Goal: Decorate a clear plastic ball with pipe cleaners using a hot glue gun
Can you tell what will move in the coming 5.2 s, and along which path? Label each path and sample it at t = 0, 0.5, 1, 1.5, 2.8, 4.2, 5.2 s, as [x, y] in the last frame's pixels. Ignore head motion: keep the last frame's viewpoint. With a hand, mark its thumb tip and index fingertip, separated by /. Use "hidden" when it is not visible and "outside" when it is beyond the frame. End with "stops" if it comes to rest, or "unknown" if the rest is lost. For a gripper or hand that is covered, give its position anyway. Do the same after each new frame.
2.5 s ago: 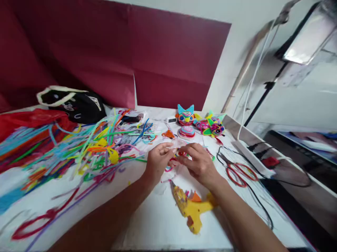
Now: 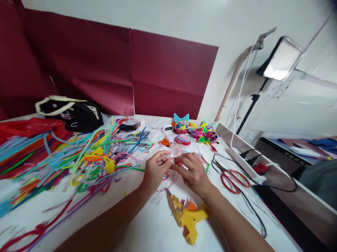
yellow hot glue gun: [186, 216] [186, 216] [186, 216] [186, 216] [186, 216] [186, 216] [191, 200]
left hand: [175, 159]/[170, 155] [175, 159]/[170, 154] [175, 159]/[170, 154] [174, 159]/[170, 154] [178, 162]/[170, 154] [172, 156]/[165, 149] [170, 155]/[163, 148]
right hand: [179, 166]/[170, 168] [180, 166]/[170, 168] [179, 167]/[170, 168] [178, 167]/[170, 168] [179, 166]/[175, 164] [185, 161]/[182, 161] [208, 213]/[200, 198]

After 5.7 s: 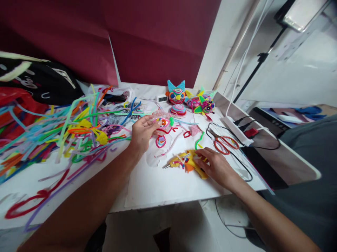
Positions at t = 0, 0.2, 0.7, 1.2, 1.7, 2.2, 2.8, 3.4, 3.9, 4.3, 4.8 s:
clear plastic ball decorated with pipe cleaners: [163, 122] [164, 123] [163, 123] [164, 123] [166, 124] [166, 124] [166, 124] [166, 125] [166, 124] [168, 126] [170, 128]
yellow hot glue gun: [187, 161] [184, 159] [180, 161] [187, 161] [187, 161] [187, 158] [182, 158] stops
small red and blue pipe cleaner heart: hidden hidden hidden [186, 160] [186, 160] [186, 160] [185, 160] [181, 167] [169, 178] stops
small pink pipe cleaner piece: hidden hidden hidden [204, 148] [226, 151] [223, 154] [218, 159] [218, 159] [218, 159] hidden hidden
left hand: [163, 123]/[155, 118] [163, 123]/[155, 118] [164, 123]/[156, 118] [164, 123]/[156, 118] [164, 124]/[157, 119] [166, 125]/[157, 119] [166, 124]/[158, 119] [166, 125]/[158, 119] [167, 125]/[159, 120] [170, 127]/[162, 122] [168, 126]/[163, 122]
right hand: [196, 159]/[193, 155] [181, 169]/[185, 162] [184, 158]/[186, 163] [205, 149]/[205, 149] [229, 150]/[228, 150] [190, 164]/[190, 164] [187, 158]/[189, 165] [185, 169]/[183, 172] [177, 176]/[175, 182] [184, 140]/[182, 142] [193, 142]/[194, 146]

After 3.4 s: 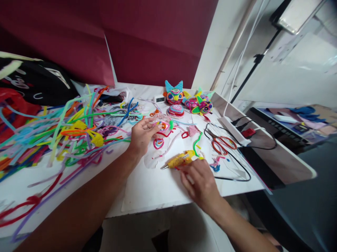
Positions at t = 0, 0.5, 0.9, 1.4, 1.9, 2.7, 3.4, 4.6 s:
clear plastic ball decorated with pipe cleaners: [163, 126] [163, 125] [166, 127] [168, 129] [171, 128] [173, 134] stops
small red and blue pipe cleaner heart: [179, 169] [167, 181] stops
left hand: [164, 126]/[155, 120] [165, 126]/[156, 120] [167, 129]/[159, 123] [166, 127]/[160, 122] [164, 127]/[161, 122] [173, 135]/[169, 127] [174, 138]/[171, 129] [172, 136]/[172, 129]
right hand: [183, 170]/[181, 174] [175, 178]/[173, 184] [182, 142]/[179, 144] [191, 143]/[192, 147] [200, 145]/[203, 153] [180, 145]/[175, 136] stops

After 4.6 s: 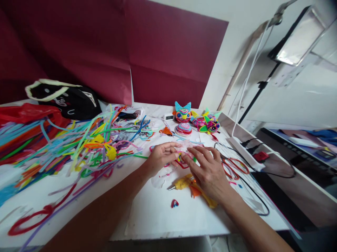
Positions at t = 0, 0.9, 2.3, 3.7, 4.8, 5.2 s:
clear plastic ball decorated with pipe cleaners: [183, 155] [183, 155] [184, 154] [166, 139] [176, 148] [179, 149]
left hand: [182, 155]/[182, 148] [183, 154]/[178, 151] [182, 159]/[180, 151] [154, 140]/[151, 131] [164, 148]/[163, 141] [171, 152]/[169, 145]
right hand: [190, 163]/[183, 155] [193, 162]/[183, 153] [188, 164]/[182, 153] [201, 159]/[201, 164] [203, 188]/[203, 186] [201, 196]/[204, 194]

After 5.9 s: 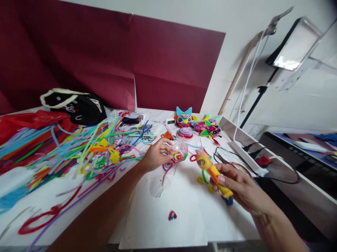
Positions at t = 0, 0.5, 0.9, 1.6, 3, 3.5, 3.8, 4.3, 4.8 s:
yellow hot glue gun: [210, 169] [199, 144] [199, 150] [197, 153] [194, 157] [195, 157] [196, 156] [197, 155] [200, 151]
right hand: [216, 178]/[210, 176] [199, 155]/[202, 148] [201, 160]/[205, 152] [201, 162]/[208, 159] [200, 164]/[204, 161] [200, 164]/[204, 161] [202, 163]/[204, 159] [203, 163]/[206, 159] [203, 159]/[209, 156]

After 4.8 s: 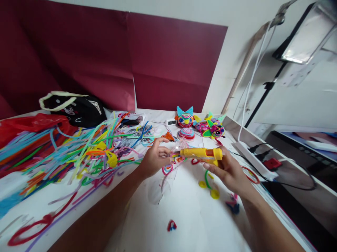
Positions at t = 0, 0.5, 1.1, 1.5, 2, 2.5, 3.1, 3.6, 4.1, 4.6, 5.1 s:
clear plastic ball decorated with pipe cleaners: [176, 150] [168, 141] [159, 146] [153, 155] [178, 162] [181, 161] [187, 162] [190, 163] [189, 162] [188, 163] [193, 169]
yellow hot glue gun: [202, 154] [202, 165] [192, 193] [190, 194] [192, 196] stops
left hand: [174, 160]/[168, 144] [159, 147]/[154, 133] [147, 149]/[147, 127] [143, 148]/[146, 136] [162, 161]/[164, 140] [167, 165]/[170, 143] [170, 166]/[172, 145] [171, 165]/[174, 146] [171, 166]/[174, 148] [168, 166]/[173, 151] [173, 175]/[175, 158]
right hand: [205, 163]/[211, 160] [211, 176]/[208, 173] [202, 206]/[195, 191] [202, 200]/[193, 183] [202, 180]/[193, 165] [201, 169]/[195, 165] [204, 171]/[196, 165] [204, 171]/[198, 164] [203, 172]/[197, 165] [202, 174]/[196, 167] [201, 175]/[198, 169]

